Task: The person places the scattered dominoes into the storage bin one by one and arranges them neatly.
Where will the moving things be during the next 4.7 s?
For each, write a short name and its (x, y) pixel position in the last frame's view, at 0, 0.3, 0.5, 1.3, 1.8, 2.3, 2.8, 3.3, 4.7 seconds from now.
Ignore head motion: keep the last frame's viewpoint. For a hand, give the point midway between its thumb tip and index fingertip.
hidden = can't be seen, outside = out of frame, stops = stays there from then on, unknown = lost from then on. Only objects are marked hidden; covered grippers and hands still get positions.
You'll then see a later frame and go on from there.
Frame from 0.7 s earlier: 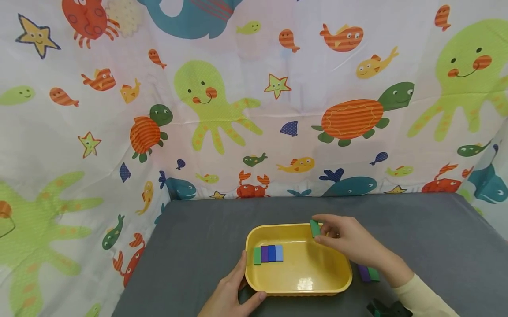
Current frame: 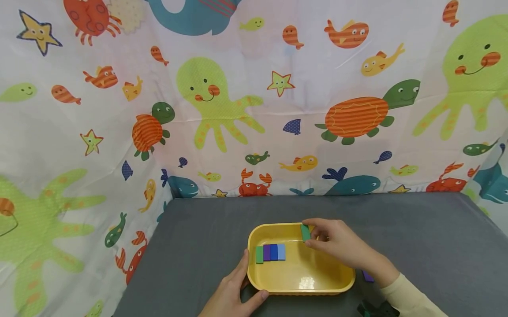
green domino: (306, 232) (300, 233) (296, 234) (285, 237) (285, 239) (288, 242) (290, 247) (289, 250) (289, 251)
right hand: (304, 232) (299, 233) (295, 234) (285, 237) (284, 239) (286, 244) (288, 247) (287, 251) (291, 239)

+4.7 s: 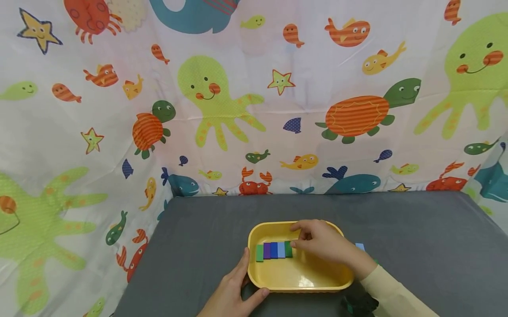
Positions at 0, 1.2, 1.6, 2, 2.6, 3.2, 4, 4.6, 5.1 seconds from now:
right hand: (291, 237) (321, 231) (332, 233) (343, 236) (354, 245) (365, 257) (370, 267) stops

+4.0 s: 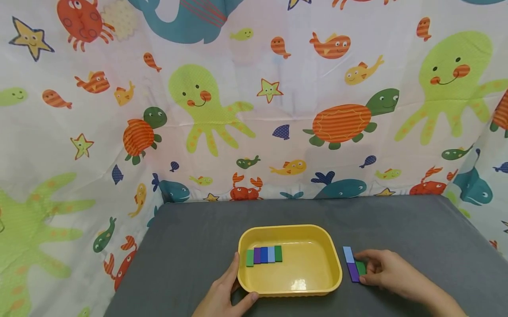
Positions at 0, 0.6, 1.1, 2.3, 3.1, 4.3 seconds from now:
green domino: (361, 269) (362, 270) (362, 269) (356, 254) (349, 241) (329, 237)
right hand: (357, 269) (358, 272) (359, 269) (354, 255) (345, 242) (327, 236)

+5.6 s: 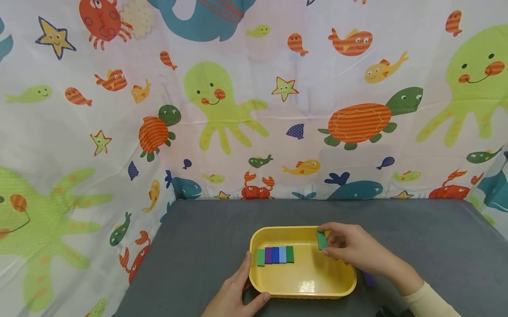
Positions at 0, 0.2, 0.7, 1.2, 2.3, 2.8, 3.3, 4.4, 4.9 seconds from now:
green domino: (321, 240) (318, 239) (309, 241) (303, 245) (297, 250) (297, 252) stops
right hand: (319, 240) (315, 239) (306, 241) (300, 245) (295, 250) (295, 253) (294, 254) (299, 243) (310, 239)

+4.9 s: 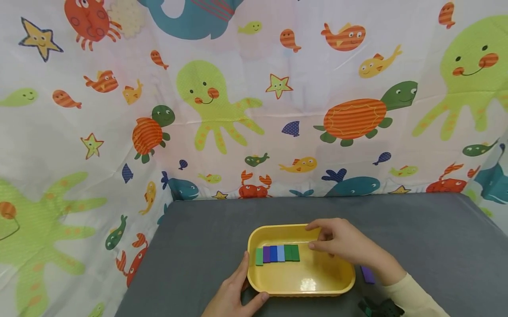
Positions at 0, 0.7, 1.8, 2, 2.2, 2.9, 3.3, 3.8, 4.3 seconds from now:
light blue domino: (361, 253) (361, 253) (361, 253) (361, 253) (361, 253) (360, 247) (360, 247) (361, 242) (361, 238)
right hand: (308, 237) (329, 230) (355, 243) (356, 247) (357, 248) (355, 243) (356, 247) (357, 241) (358, 238)

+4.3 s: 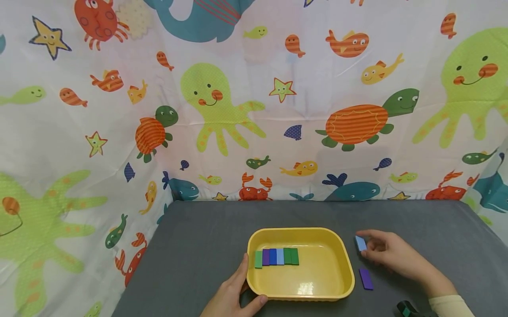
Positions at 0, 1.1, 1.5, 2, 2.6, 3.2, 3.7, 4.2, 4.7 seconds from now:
light blue domino: (361, 243) (355, 231) (345, 228) (328, 235) (306, 243) (301, 247) (302, 253) stops
right hand: (357, 243) (351, 231) (341, 228) (325, 235) (304, 243) (299, 248) (301, 254) stops

